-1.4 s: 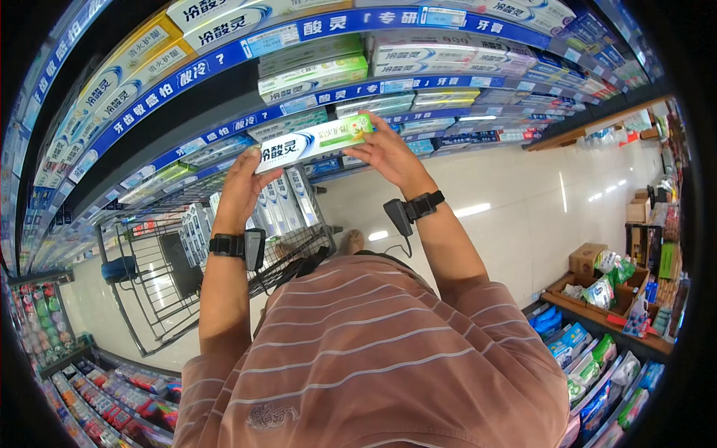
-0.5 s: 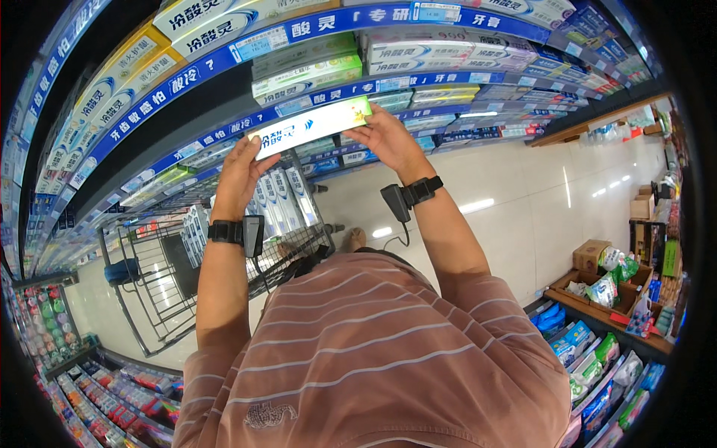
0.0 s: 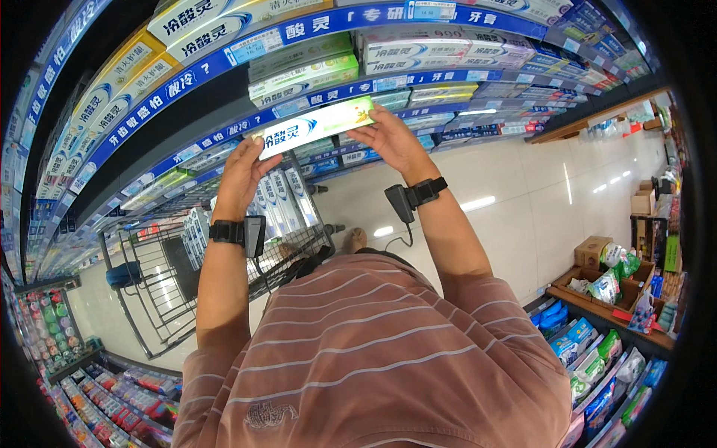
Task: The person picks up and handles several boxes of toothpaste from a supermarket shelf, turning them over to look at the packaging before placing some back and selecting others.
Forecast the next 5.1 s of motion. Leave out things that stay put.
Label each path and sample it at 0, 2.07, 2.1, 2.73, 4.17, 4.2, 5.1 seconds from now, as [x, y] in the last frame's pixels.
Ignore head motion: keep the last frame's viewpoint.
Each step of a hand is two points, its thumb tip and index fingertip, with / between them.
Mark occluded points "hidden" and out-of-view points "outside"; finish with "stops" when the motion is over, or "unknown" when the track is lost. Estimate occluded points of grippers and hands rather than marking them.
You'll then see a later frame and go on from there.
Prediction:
green and white toothpaste box: [311, 125] [281, 150] [279, 149] [286, 156] [334, 184] [336, 181] [314, 164]
left hand: [258, 136]/[268, 133] [225, 174]/[223, 144] [224, 173]/[223, 143] [227, 163]/[232, 149] [247, 190]/[278, 205] [249, 191]/[281, 206] [224, 166]/[265, 185]
right hand: [372, 108]/[357, 100] [350, 143]/[337, 111] [350, 141]/[336, 109] [348, 118]/[336, 124] [401, 132]/[374, 156] [407, 131]/[376, 155] [388, 112]/[362, 146]

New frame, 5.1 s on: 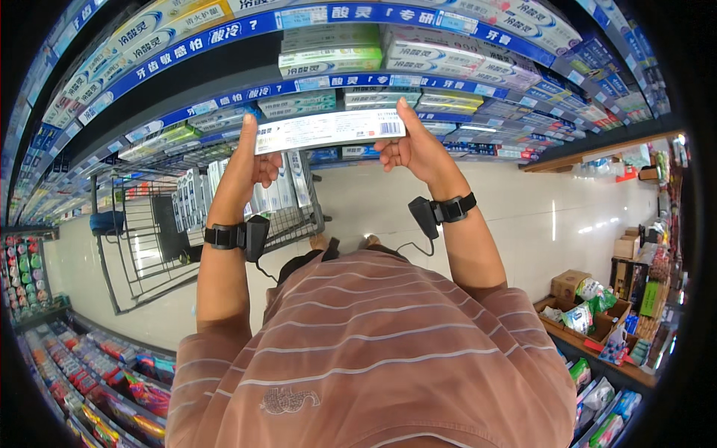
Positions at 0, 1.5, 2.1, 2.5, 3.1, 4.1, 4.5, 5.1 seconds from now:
green and white toothpaste box: [329, 129] [325, 105] [355, 118] [330, 130] [326, 120] [327, 53] [322, 51] [327, 69]
left hand: [245, 113]/[278, 141] [283, 122]/[279, 99] [319, 134]/[309, 113] [297, 155]/[284, 136] [291, 142]/[279, 119] [286, 51]/[275, 42] [276, 51]/[268, 45] [280, 84]/[274, 65]
right hand: [405, 96]/[375, 124] [376, 110]/[379, 84] [399, 121]/[399, 102] [375, 125]/[375, 106] [374, 116]/[376, 102] [366, 47]/[367, 43] [361, 51]/[372, 41] [357, 82]/[374, 64]

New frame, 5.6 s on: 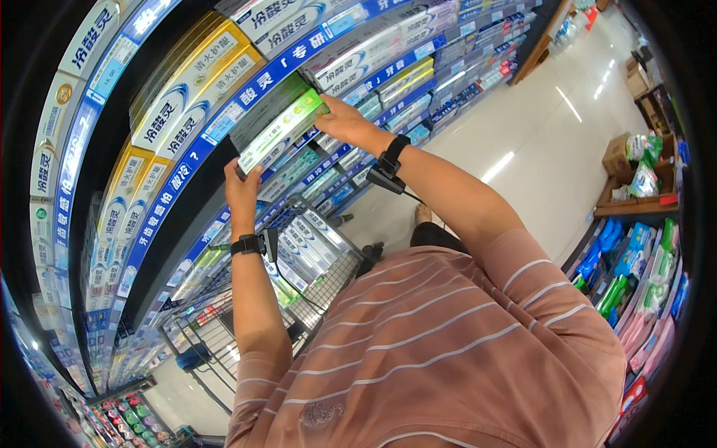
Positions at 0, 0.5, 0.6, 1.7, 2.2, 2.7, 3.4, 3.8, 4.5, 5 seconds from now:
green and white toothpaste box: [267, 285] [267, 285] [267, 285] [267, 285] [267, 285] [265, 281] [237, 316] [245, 296] [259, 250] [254, 250]
left hand: [258, 164]/[240, 157] [256, 157]/[238, 152] [257, 156]/[238, 151] [244, 202]/[230, 198] [276, 298]/[273, 302] [297, 287]/[288, 295] [244, 328]/[248, 325] [238, 311]/[246, 295] [220, 265]/[241, 247] [211, 262]/[231, 243]
right hand: [313, 122]/[315, 102] [310, 116]/[316, 98] [310, 115]/[315, 97] [338, 127]/[338, 105] [342, 187]/[339, 183] [359, 215]/[358, 214] [324, 223]/[324, 222] [286, 213]/[286, 211] [301, 185]/[298, 194] [295, 184]/[292, 198]

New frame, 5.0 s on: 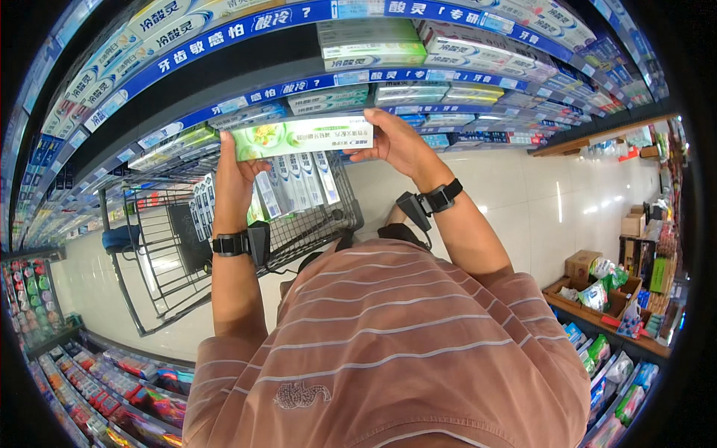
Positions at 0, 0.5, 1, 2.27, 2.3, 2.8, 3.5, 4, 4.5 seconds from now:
green and white toothpaste box: [301, 137] [300, 118] [350, 114] [357, 106] [357, 105] [350, 112] [356, 108] [361, 89] [364, 59]
left hand: [226, 130]/[255, 124] [311, 134]/[300, 117] [337, 154]/[318, 110] [306, 140]/[298, 110] [302, 137]/[298, 111] [296, 142]/[288, 107] [307, 134]/[297, 102] [316, 105]/[305, 81] [321, 70]/[312, 50]
right hand: [368, 106]/[348, 117] [350, 136]/[335, 139] [355, 103]/[342, 104] [396, 90]/[381, 85] [396, 90]/[381, 86] [413, 81]/[393, 80] [420, 87]/[403, 84] [422, 71]/[405, 68] [424, 57]/[415, 49]

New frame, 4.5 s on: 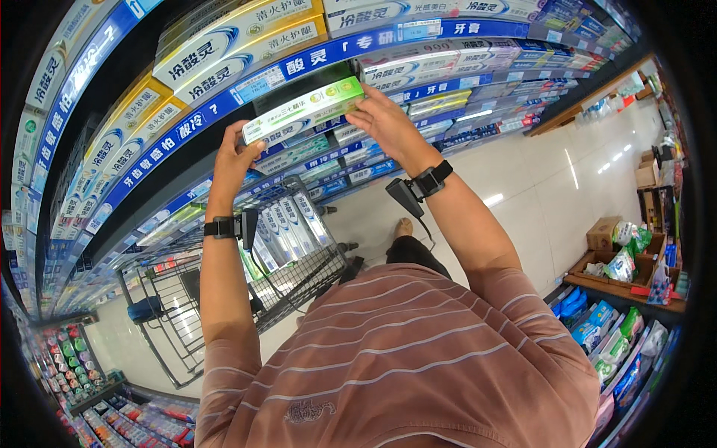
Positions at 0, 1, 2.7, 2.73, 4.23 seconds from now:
green and white toothpaste box: [304, 113] [303, 111] [304, 89] stops
left hand: [264, 141]/[252, 122] [265, 135]/[252, 117] [252, 230]/[251, 231] [256, 240]/[256, 241] [267, 257]/[265, 265]
right hand: [358, 95]/[353, 84] [355, 109]/[355, 95] [368, 172]/[363, 170] [368, 174]/[362, 174] [334, 221]/[331, 225]

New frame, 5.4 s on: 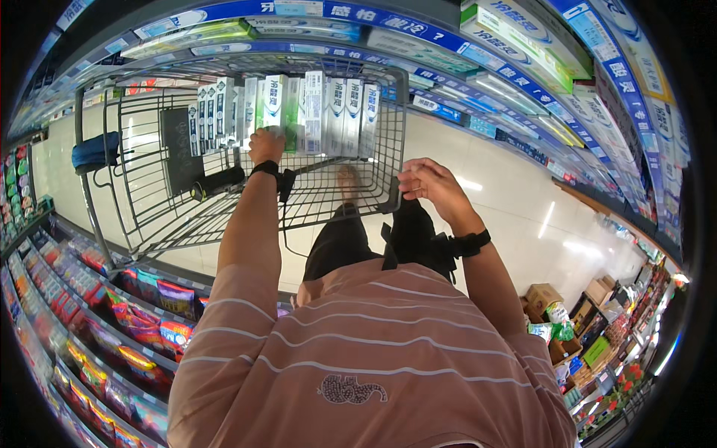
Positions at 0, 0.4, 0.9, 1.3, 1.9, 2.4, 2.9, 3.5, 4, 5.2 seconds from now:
green and white toothpaste box: [273, 104] [273, 105] [268, 115] [285, 120] [402, 135] [404, 157] [390, 117] [393, 112] [405, 123] [404, 134]
left hand: [281, 131]/[260, 128] [282, 136]/[260, 133] [253, 129]/[263, 129] [282, 159]/[297, 149] [362, 152]/[354, 135] [330, 93]/[355, 95] [301, 87]/[323, 89] [305, 103]/[318, 70] [318, 115]/[334, 96] [321, 106]/[338, 126]
right hand: [414, 161]/[404, 164] [415, 167]/[406, 168] [413, 163]/[402, 161] [374, 150]/[365, 132] [435, 149]/[409, 121] [474, 163]/[422, 160] [481, 147]/[460, 120] [484, 143]/[468, 113] [501, 141]/[472, 132] [487, 137]/[456, 149]

